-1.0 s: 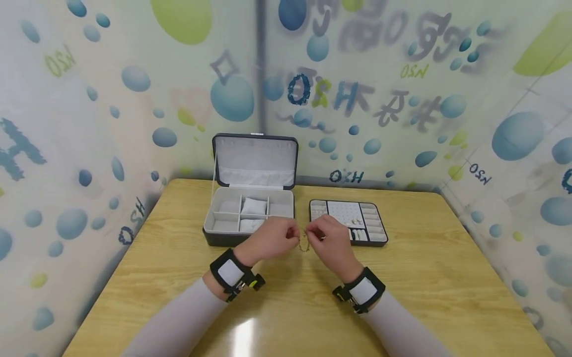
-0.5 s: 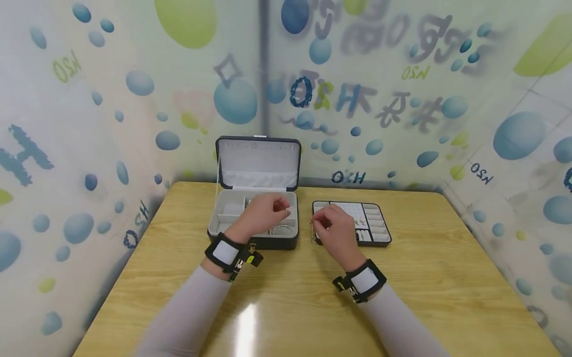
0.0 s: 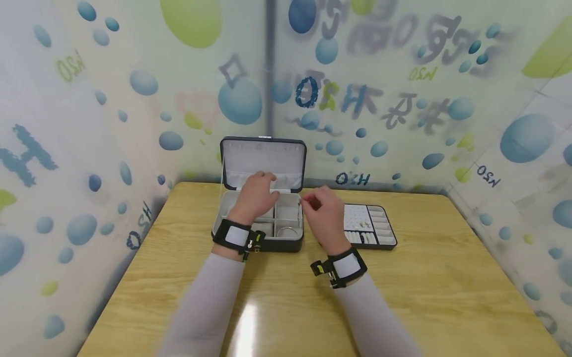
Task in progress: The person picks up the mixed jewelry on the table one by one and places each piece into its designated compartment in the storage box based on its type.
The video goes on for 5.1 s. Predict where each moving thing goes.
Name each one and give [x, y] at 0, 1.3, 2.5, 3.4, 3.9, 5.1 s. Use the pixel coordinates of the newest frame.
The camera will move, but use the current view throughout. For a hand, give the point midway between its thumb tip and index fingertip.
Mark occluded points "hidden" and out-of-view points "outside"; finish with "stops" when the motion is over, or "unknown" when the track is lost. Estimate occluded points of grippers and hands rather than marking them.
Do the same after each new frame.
thin silver chain necklace: [299, 211] [287, 197] [287, 199] [287, 200] [281, 181] [269, 164]
left hand: [271, 186] [260, 188] [258, 183] [256, 181] [255, 186] [253, 195]
right hand: [298, 200] [288, 180] [285, 181] [285, 181] [282, 163] [267, 146]

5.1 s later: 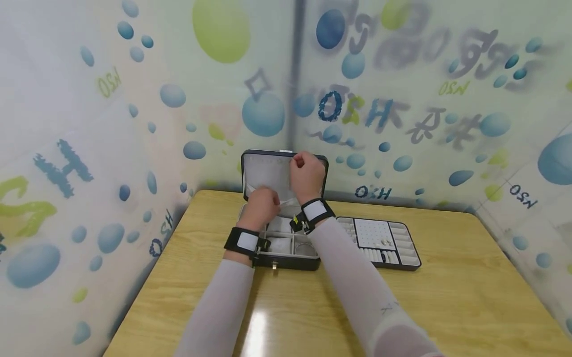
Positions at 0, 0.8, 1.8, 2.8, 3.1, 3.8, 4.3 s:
left hand: [272, 207] [270, 212] [274, 196] [299, 200] [320, 206] [355, 225] [357, 240]
right hand: [288, 159] [285, 159] [311, 172] [343, 197] [357, 202] [381, 209] [391, 216]

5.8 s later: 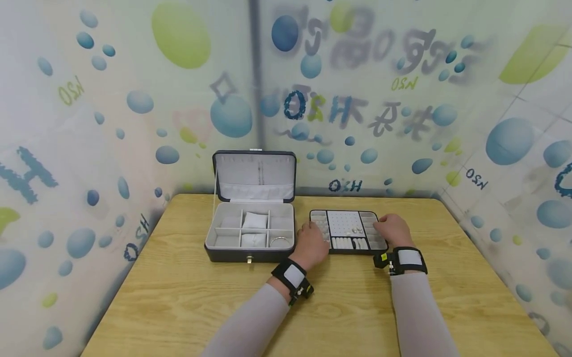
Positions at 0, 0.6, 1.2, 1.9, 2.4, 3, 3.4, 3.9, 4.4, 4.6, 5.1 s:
jewelry insert tray with ring slots: [348, 231] [348, 232] [347, 231] [353, 227] [355, 223] [348, 222] [339, 220] [325, 219] [313, 218] [305, 217] [288, 215]
left hand: [315, 233] [311, 235] [310, 236] [315, 231] [316, 227] [306, 226] [298, 226] [283, 223] [270, 220] [262, 218] [243, 216]
right hand: [374, 225] [375, 234] [378, 235] [384, 230] [386, 225] [379, 221] [370, 220] [356, 219] [346, 219] [340, 218] [323, 214]

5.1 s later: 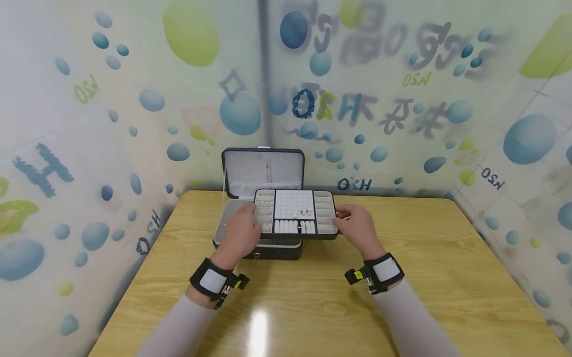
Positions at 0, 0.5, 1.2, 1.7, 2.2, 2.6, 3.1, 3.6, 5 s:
jewelry insert tray with ring slots: [295, 213] [277, 214] [266, 212] [262, 215] stops
left hand: [251, 214] [231, 214] [219, 210] [215, 211] [217, 215] [216, 219] stops
right hand: [331, 213] [313, 215] [301, 222] [297, 225] [296, 226] [295, 227] stops

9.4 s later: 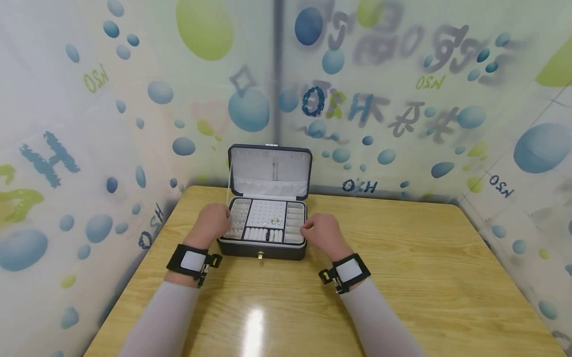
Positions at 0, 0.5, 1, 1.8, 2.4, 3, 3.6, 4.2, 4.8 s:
navy jewelry box with hinged lid: [267, 206] [267, 206] [267, 206] [266, 208] [265, 214] [264, 219] [264, 223] stops
left hand: [222, 222] [222, 217] [228, 192] [229, 189] [219, 187] [217, 188] [218, 203] [220, 215] [219, 221]
right hand: [298, 232] [298, 230] [299, 201] [304, 197] [305, 197] [307, 198] [305, 206] [303, 216] [302, 222]

